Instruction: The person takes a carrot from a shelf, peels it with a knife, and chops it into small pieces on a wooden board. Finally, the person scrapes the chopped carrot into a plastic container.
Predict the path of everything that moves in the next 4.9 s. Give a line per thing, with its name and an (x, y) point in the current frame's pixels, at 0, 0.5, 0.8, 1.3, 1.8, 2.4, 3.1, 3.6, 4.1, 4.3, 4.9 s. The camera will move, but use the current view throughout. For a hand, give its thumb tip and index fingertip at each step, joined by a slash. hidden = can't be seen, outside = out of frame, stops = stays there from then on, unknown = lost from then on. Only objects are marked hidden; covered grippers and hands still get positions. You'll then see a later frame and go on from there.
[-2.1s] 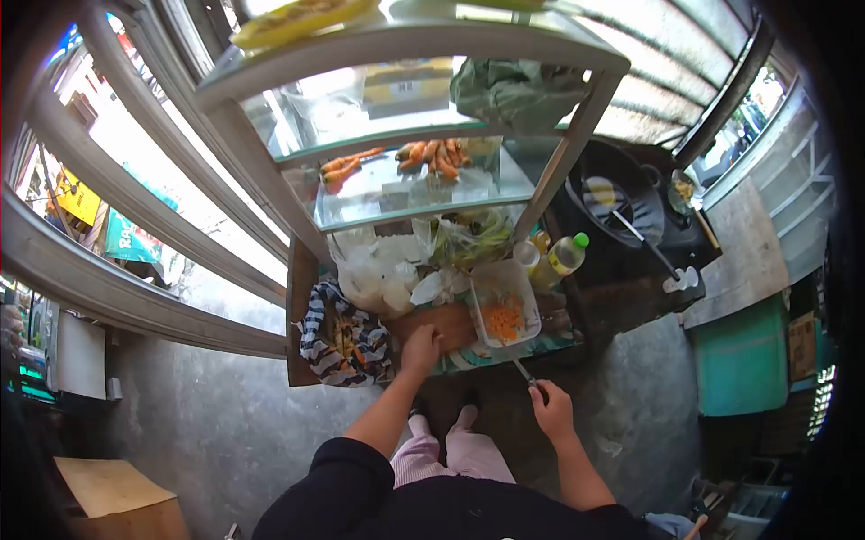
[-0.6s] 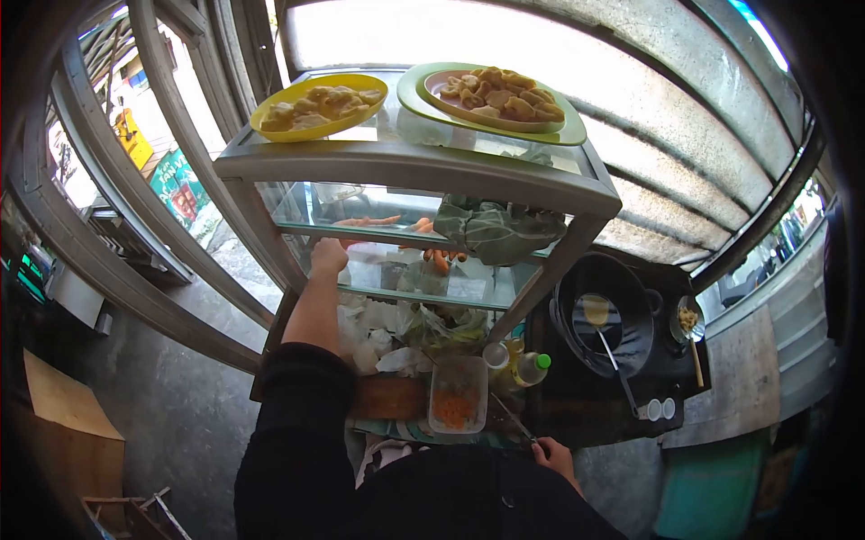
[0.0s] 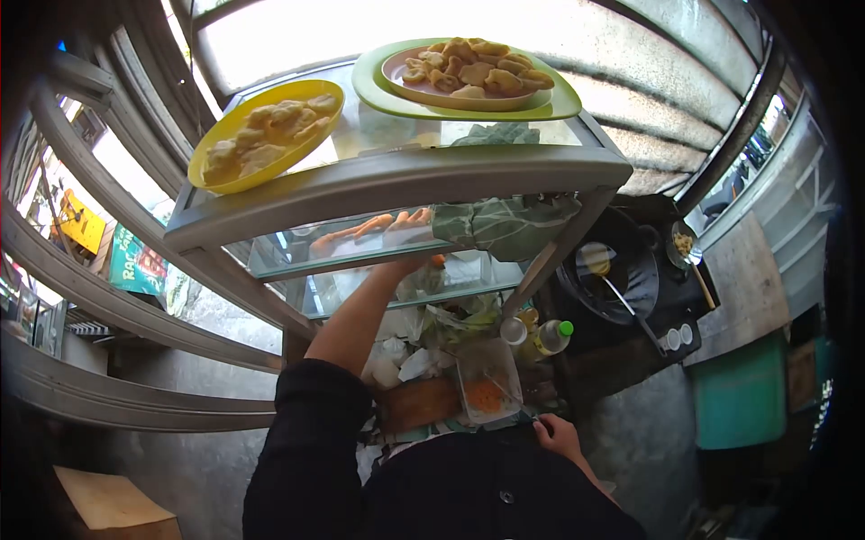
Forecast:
kitchen knife: (519, 408) (515, 409) (515, 407) (518, 403) (534, 409) (543, 428) (489, 434) (453, 435) (437, 435) (437, 433) (461, 443)
short thick carrot: hidden hidden hidden hidden hidden hidden (360, 315) (402, 404) (408, 404) (410, 403) (454, 390)
small stubby carrot: hidden hidden hidden hidden hidden hidden (380, 324) hidden hidden hidden (385, 303)
left hand: (436, 245)/(431, 229) (405, 240)/(424, 221) (411, 251)/(401, 227) (400, 237)/(397, 234) (398, 256)/(386, 243) (402, 227)/(385, 227) (342, 315)/(362, 316) (408, 415)/(398, 402) (403, 419)/(396, 410) (403, 418)/(397, 410) (383, 327)/(373, 319)
right hand: (537, 424)/(541, 419) (533, 430)/(537, 425) (534, 430)/(539, 424) (539, 426)/(544, 419) (551, 434)/(556, 428) (557, 446)/(561, 439) (524, 402)/(520, 400) (458, 442)/(458, 449) (442, 444)/(449, 445) (440, 442)/(449, 442) (466, 451)/(471, 455)

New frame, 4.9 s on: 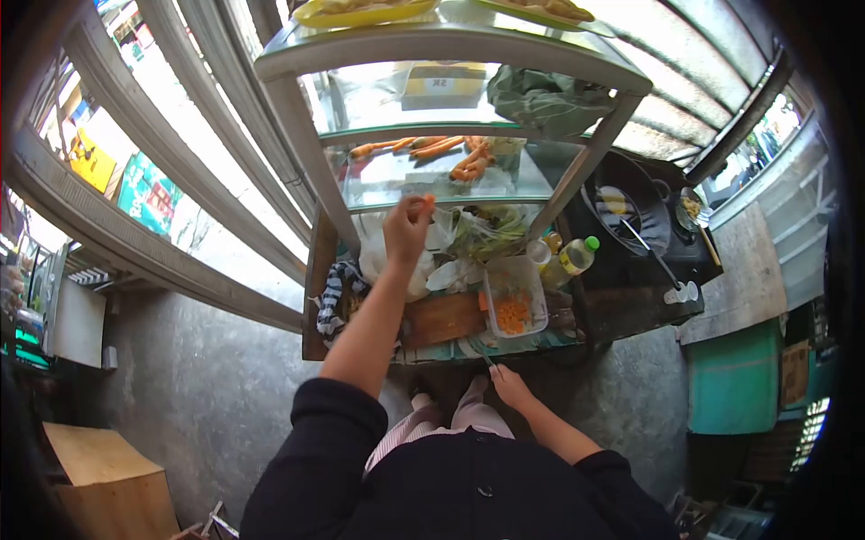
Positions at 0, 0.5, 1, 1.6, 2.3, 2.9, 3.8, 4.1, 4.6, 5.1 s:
kitchen knife: (487, 359) (524, 379) (526, 384) (492, 341) (480, 271) (396, 362) (388, 368) (389, 370) (397, 332) (393, 325)
short thick carrot: (482, 301) hidden hidden (418, 296) (440, 310) (428, 317) (428, 333) (428, 336) (433, 347) (402, 323)
small stubby carrot: (423, 205) (420, 161) stops
left hand: (431, 207)/(422, 201) (483, 303)/(481, 293) (479, 315)/(482, 307) (425, 288)/(429, 271) (451, 316)/(447, 295) (408, 301)/(437, 295) (403, 317)/(438, 320) (410, 324)/(440, 321) (453, 371)/(445, 336) (382, 311)/(412, 312)
right hand: (493, 367)/(495, 374) (528, 399)/(527, 407) (532, 405)/(528, 416) (497, 358)/(488, 370) (455, 326)/(452, 298) (450, 384)/(446, 321) (451, 389)/(442, 324) (457, 385)/(441, 323) (438, 367)/(431, 311) (436, 349)/(428, 297)

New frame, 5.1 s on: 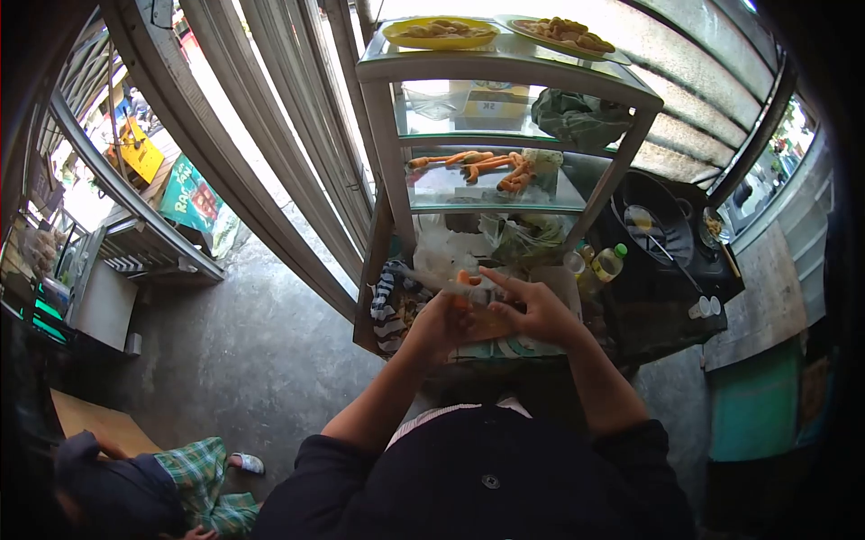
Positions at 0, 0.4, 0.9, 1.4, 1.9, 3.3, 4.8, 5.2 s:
kitchen knife: (457, 288) (438, 307) (468, 301) (434, 303) (397, 323) (358, 288) (424, 292) (436, 309)
short thick carrot: (462, 290) (469, 290) (497, 291) (464, 303) (430, 318) (374, 284) (459, 272) (470, 281)
left hand: (446, 280)/(470, 285) (456, 283)/(475, 277) (510, 316)/(499, 281) (454, 302)/(466, 289) (416, 316)/(432, 306) (360, 282)/(385, 275) (442, 271)/(469, 256) (454, 276)/(473, 265)
right hand: (493, 309)/(488, 266) (485, 324)/(477, 262) (523, 316)/(508, 268) (486, 325)/(466, 284) (451, 331)/(427, 302) (410, 312)/(395, 263) (480, 324)/(473, 274) (498, 328)/(484, 261)

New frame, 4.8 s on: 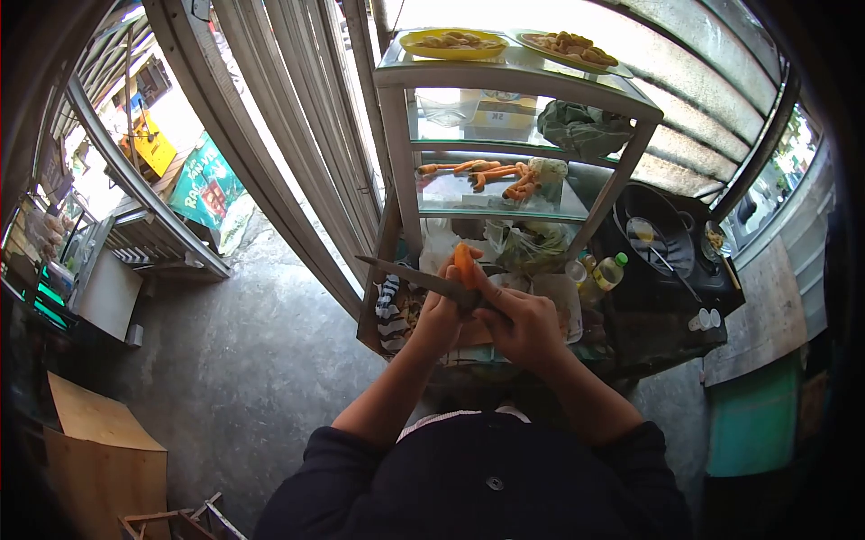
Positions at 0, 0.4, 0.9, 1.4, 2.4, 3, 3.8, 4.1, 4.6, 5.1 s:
kitchen knife: (430, 282) (440, 298) (459, 258) (425, 288) (375, 302) (381, 259) (421, 304) (427, 301) (428, 303) (412, 304)
short thick carrot: (464, 266) (474, 276) (485, 291) (463, 282) (406, 300) (401, 295) (431, 272) (436, 271) (437, 275) (420, 280)
left hand: (447, 263)/(474, 252) (458, 270)/(477, 262) (470, 275)/(490, 272) (458, 294)/(464, 269) (412, 299)/(418, 287) (388, 290)/(409, 290) (419, 267)/(424, 247) (423, 268)/(430, 247) (428, 276)/(431, 257) (412, 289)/(412, 267)
right hand: (481, 316)/(476, 267) (499, 320)/(487, 254) (514, 296)/(509, 244) (477, 316)/(470, 254) (422, 316)/(407, 275) (432, 275)/(403, 258) (462, 294)/(430, 248) (469, 296)/(439, 244) (470, 292)/(440, 256) (455, 299)/(421, 253)

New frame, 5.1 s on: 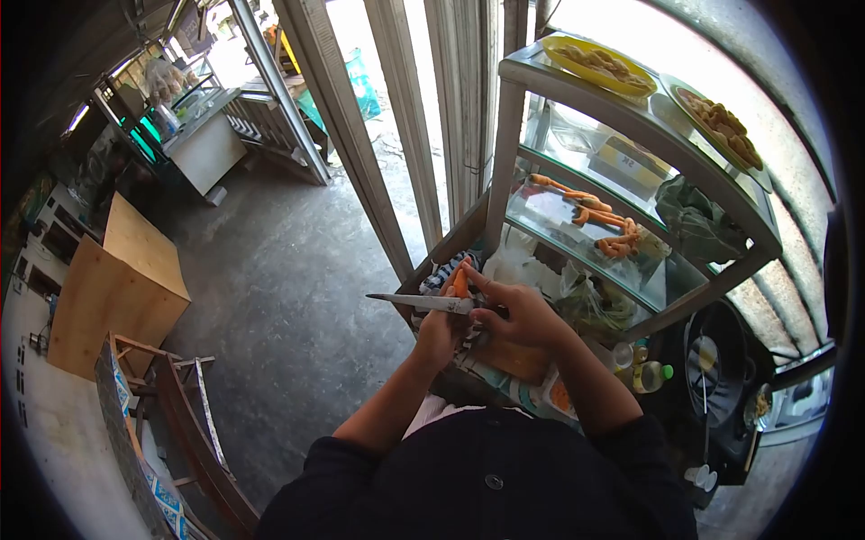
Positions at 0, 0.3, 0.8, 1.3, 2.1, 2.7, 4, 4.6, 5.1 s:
kitchen knife: (432, 302) (420, 267) (412, 281) (416, 287) (433, 237) (409, 295) (413, 308) (413, 287) (417, 273)
short thick carrot: (459, 283) (450, 296) (439, 298) (450, 284) (430, 284) (433, 279) (438, 283) (442, 275) (444, 273)
left hand: (447, 288)/(460, 268) (439, 288)/(459, 271) (431, 290)/(449, 286) (435, 285)/(453, 273) (419, 281)/(441, 279) (425, 283)/(438, 270) (424, 281)/(444, 274) (431, 283)/(443, 271) (437, 282)/(440, 266)
right hand: (474, 321)/(468, 261) (467, 298)/(459, 253) (462, 306)/(449, 257) (461, 309)/(454, 258) (469, 275)/(450, 250) (457, 309)/(434, 277) (458, 318)/(440, 274) (460, 313)/(447, 272) (464, 304)/(459, 266)

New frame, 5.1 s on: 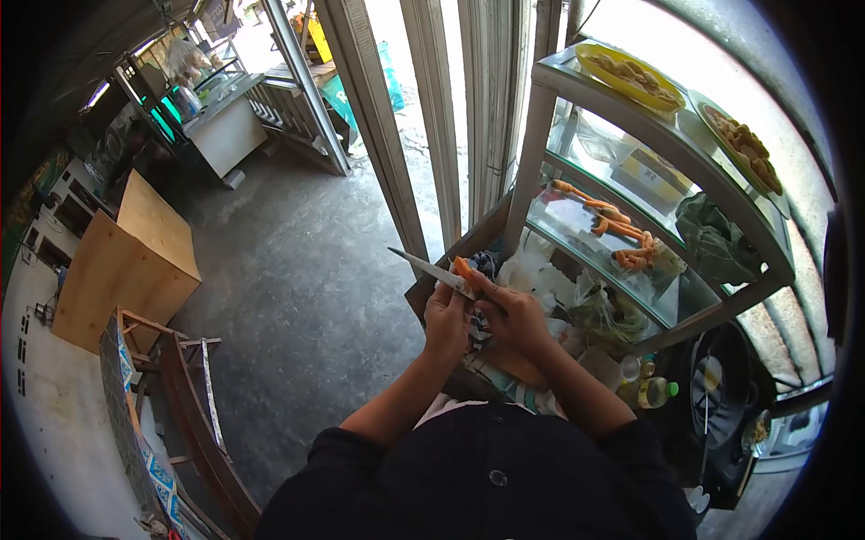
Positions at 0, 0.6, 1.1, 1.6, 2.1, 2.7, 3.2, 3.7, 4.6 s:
kitchen knife: (437, 271) (444, 303) (449, 290) (444, 293) (440, 292) (437, 298) (438, 295) (442, 296) (438, 254)
left hand: (454, 282)/(459, 266) (454, 276)/(470, 272) (460, 280)/(477, 279) (457, 279)/(475, 274) (459, 271)/(475, 265) (456, 277)/(472, 272) (457, 283)/(471, 274) (465, 288)/(474, 277) (439, 274)/(455, 264)
right hand: (480, 306)/(479, 267) (492, 317)/(473, 278) (498, 305)/(486, 259) (490, 315)/(479, 257) (488, 307)/(482, 242) (483, 312)/(474, 249) (480, 307)/(471, 253) (486, 309)/(475, 259) (482, 278)/(471, 246)

